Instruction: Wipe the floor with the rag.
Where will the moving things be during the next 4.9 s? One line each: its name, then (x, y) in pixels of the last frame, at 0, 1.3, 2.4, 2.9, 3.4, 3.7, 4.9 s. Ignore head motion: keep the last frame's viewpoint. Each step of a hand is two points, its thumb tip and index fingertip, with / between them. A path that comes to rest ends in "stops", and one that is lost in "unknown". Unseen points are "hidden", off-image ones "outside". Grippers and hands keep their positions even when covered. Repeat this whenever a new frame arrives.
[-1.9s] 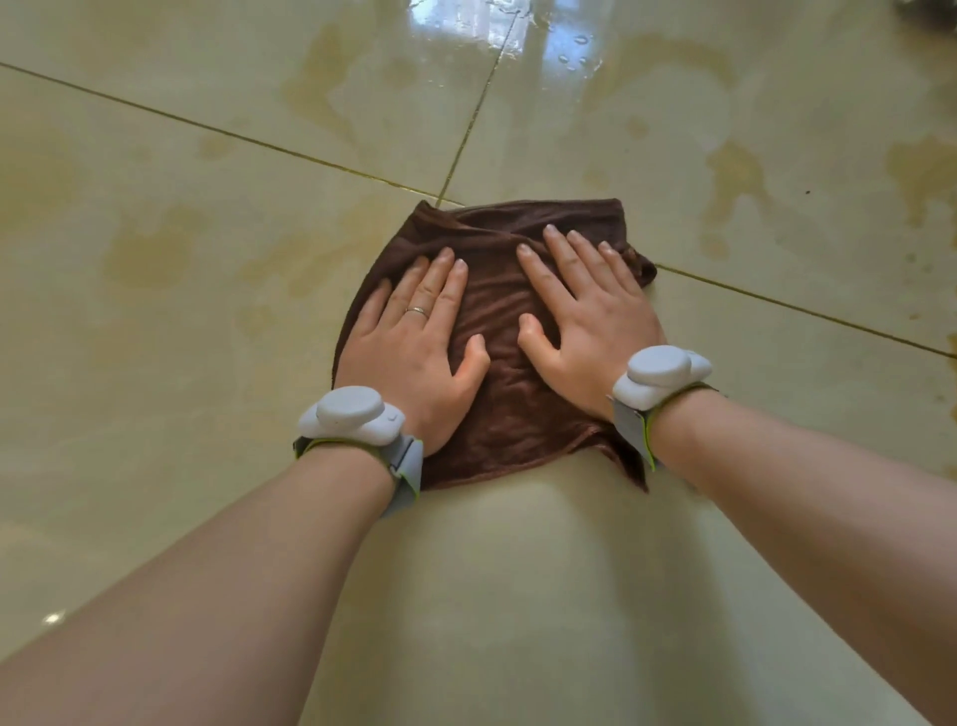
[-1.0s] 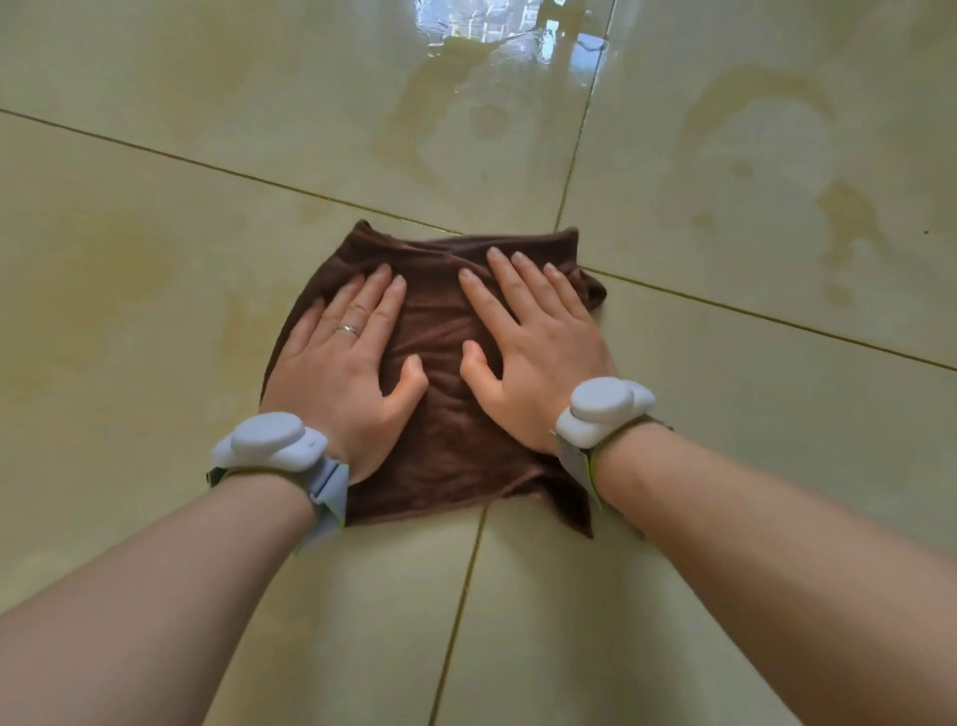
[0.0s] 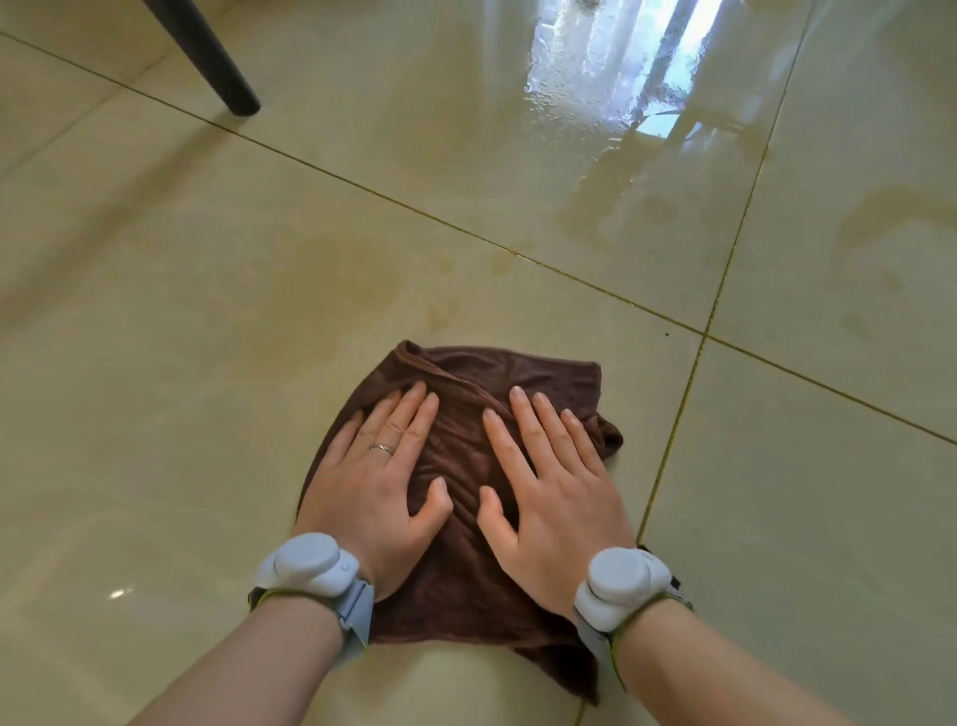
brown rag: (464, 500) (415, 316) (302, 321) (295, 311) (357, 411) (328, 295) (559, 381)
left hand: (439, 478)/(432, 394) (391, 297)/(382, 238) (268, 312)/(234, 266) (272, 315)/(237, 269) (329, 401)/(292, 340) (299, 274)/(264, 230) (542, 379)/(521, 307)
right hand: (491, 484)/(499, 408) (439, 294)/(447, 237) (315, 287)/(297, 238) (314, 294)/(301, 243) (373, 382)/(352, 322) (335, 255)/(324, 210) (585, 362)/(578, 302)

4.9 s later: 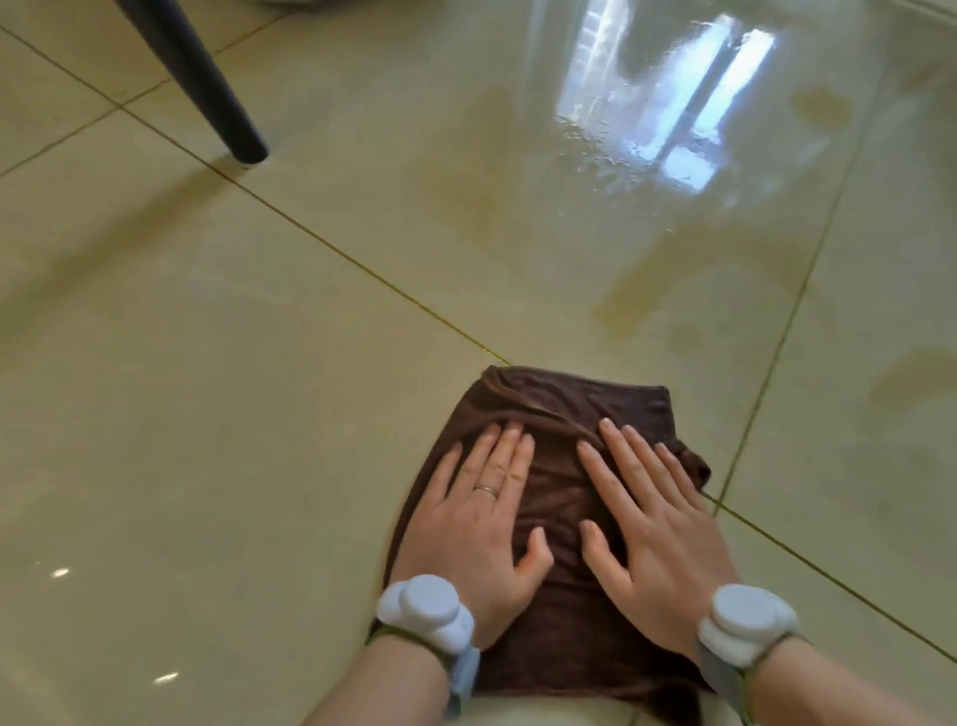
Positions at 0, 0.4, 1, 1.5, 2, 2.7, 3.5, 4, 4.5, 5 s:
brown rag: (553, 536) (592, 372) (671, 473) (798, 645) (869, 455) (899, 568) outside outside outside outside
left hand: (535, 530)/(523, 438) (588, 355)/(568, 294) (663, 481)/(644, 400) (771, 623)/(774, 527) (868, 448)/(864, 381) (898, 564)/(895, 484) outside outside outside outside
right hand: (585, 517)/(586, 440) (625, 341)/(627, 287) (708, 476)/(713, 408) (830, 631)/(846, 552) (910, 442)/(922, 392) (939, 579)/outside outside outside outside outside

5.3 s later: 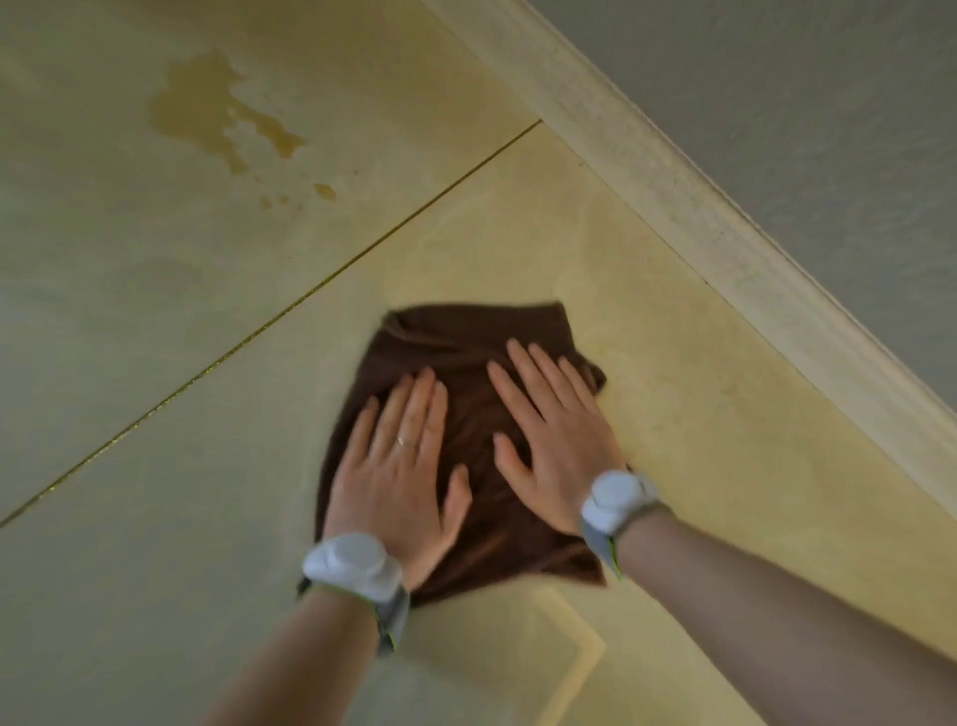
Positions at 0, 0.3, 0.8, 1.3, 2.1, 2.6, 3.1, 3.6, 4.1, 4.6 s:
brown rag: (467, 446) (553, 568) (606, 396) (605, 388) (657, 511) (698, 404) (486, 432) (391, 299) (361, 227) (266, 374)
left hand: (458, 469)/(430, 387) (542, 569)/(530, 477) (597, 384)/(596, 316) (597, 373)/(601, 304) (654, 490)/(669, 419) (695, 389)/(703, 328) (458, 425)/(452, 352) (371, 286)/(355, 216) (338, 223)/(316, 162) (242, 367)/(208, 290)
right hand: (503, 435)/(502, 364) (584, 551)/(592, 480) (639, 386)/(657, 333) (639, 380)/(659, 329) (694, 494)/(724, 442) (728, 397)/(755, 356) (505, 418)/(523, 353) (421, 272)/(426, 214) (383, 208)/(388, 156) (294, 352)/(287, 284)

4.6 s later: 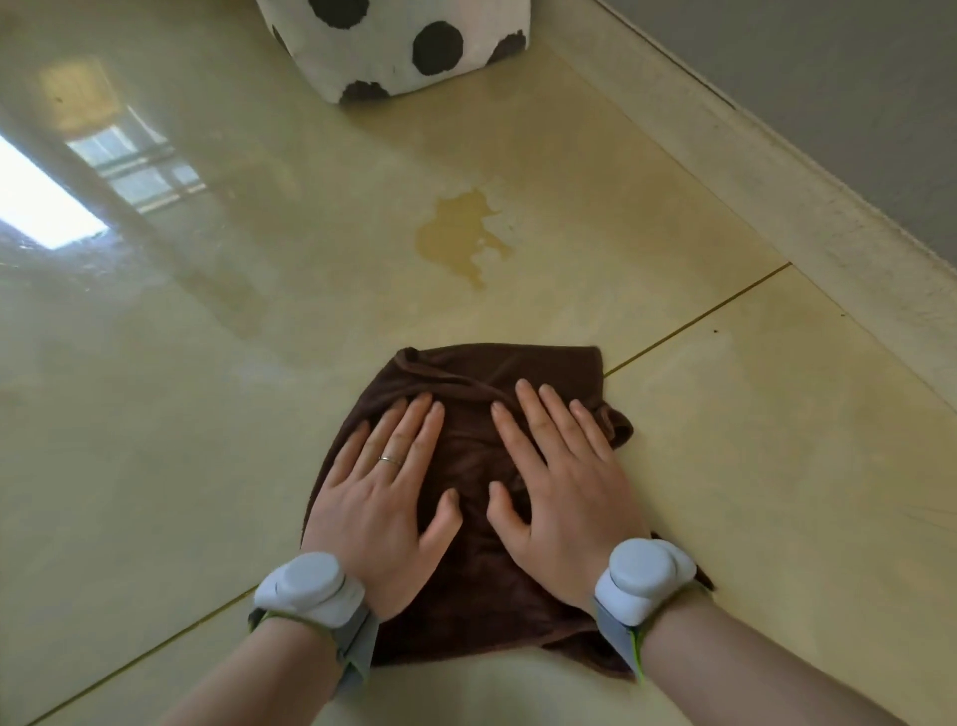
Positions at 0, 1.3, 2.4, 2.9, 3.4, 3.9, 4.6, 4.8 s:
brown rag: (470, 500) (405, 426) (434, 237) (441, 213) (406, 245) (377, 348) (343, 204) (331, 221)
left hand: (451, 488)/(436, 403) (394, 419)/(367, 354) (425, 215)/(414, 164) (430, 194)/(414, 148) (395, 239)/(364, 198) (359, 349)/(318, 298) (317, 190)/(286, 156) (306, 217)/(274, 185)
right hand: (500, 481)/(504, 405) (429, 398)/(434, 335) (461, 223)/(474, 176) (460, 189)/(471, 150) (427, 215)/(413, 182) (398, 317)/(371, 267) (344, 169)/(341, 136) (336, 186)/(327, 155)

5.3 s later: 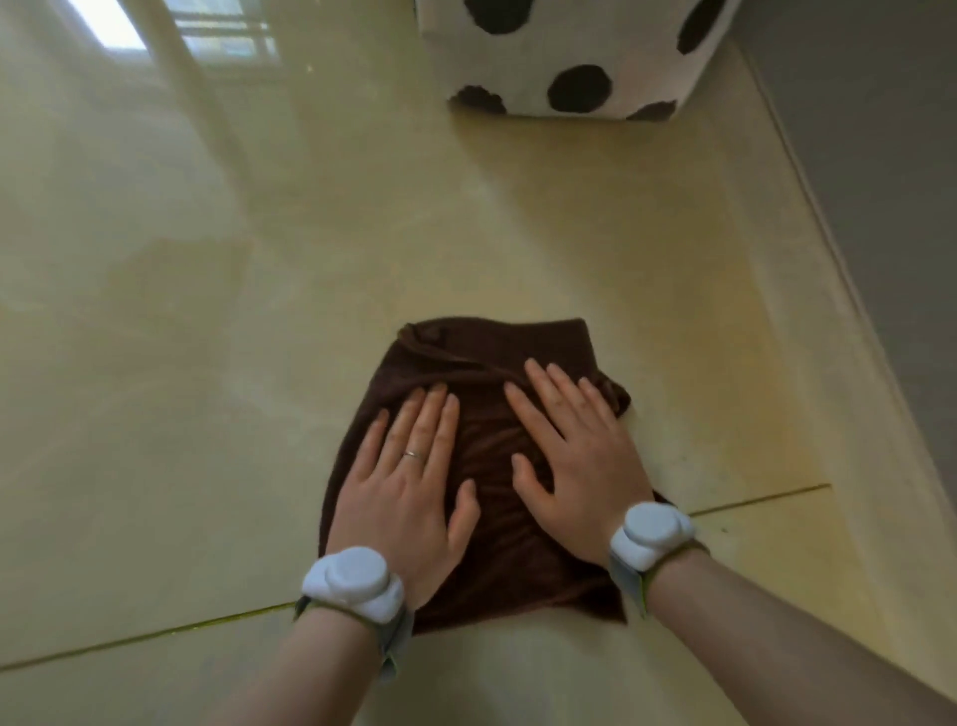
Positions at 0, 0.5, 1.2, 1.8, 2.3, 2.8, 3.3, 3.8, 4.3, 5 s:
brown rag: (481, 470) (603, 396) (642, 486) (653, 525) (302, 248) (205, 436) (163, 383) (31, 208) (7, 152) outside
left hand: (469, 481)/(448, 403) (593, 390)/(580, 319) (636, 511)/(624, 427) (630, 508)/(626, 425) (280, 242)/(255, 183) (179, 451)/(131, 386) (123, 374)/(80, 299) outside outside outside
right hand: (524, 453)/(520, 385) (637, 376)/(639, 319) (683, 493)/(691, 426) (676, 488)/(683, 423) (330, 214)/(325, 162) (239, 411)/(211, 341) (188, 334)/(167, 265) (50, 159)/(44, 99) (33, 118)/(31, 61) outside

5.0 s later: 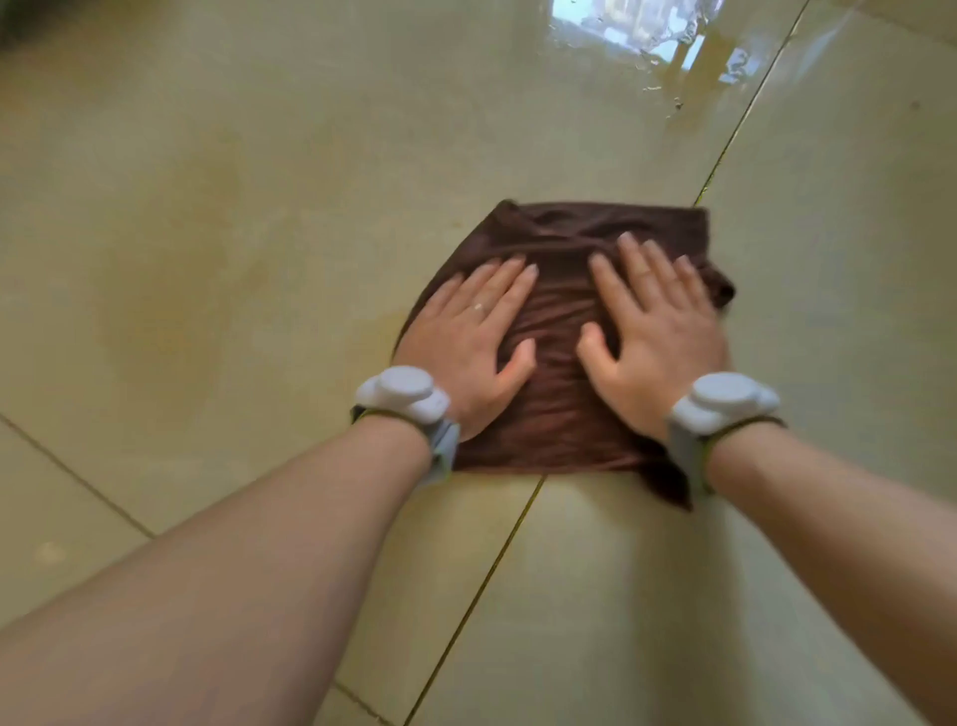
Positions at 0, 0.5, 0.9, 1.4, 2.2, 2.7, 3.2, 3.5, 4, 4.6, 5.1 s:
brown rag: (556, 341) (428, 465) (418, 326) (413, 255) (423, 372) (400, 323) (411, 424) (418, 477) (376, 365) (347, 487) (310, 506)
left hand: (516, 349)/(515, 276) (392, 460)/(381, 378) (381, 318)/(363, 248) (375, 246)/(354, 187) (397, 361)/(361, 296) (375, 311)/(340, 250) (384, 428)/(342, 368) (392, 475)/(346, 413) (341, 352)/(302, 296) (317, 506)/(269, 448) (270, 502)/(220, 441)
right hand: (582, 332)/(594, 265) (458, 442)/(462, 365) (438, 292)/(440, 226) (430, 222)/(425, 162) (440, 342)/(423, 273) (415, 292)/(403, 227) (426, 395)/(404, 323) (434, 436)/(402, 366) (384, 321)/(364, 257) (363, 455)/(326, 385) (317, 456)/(283, 390)

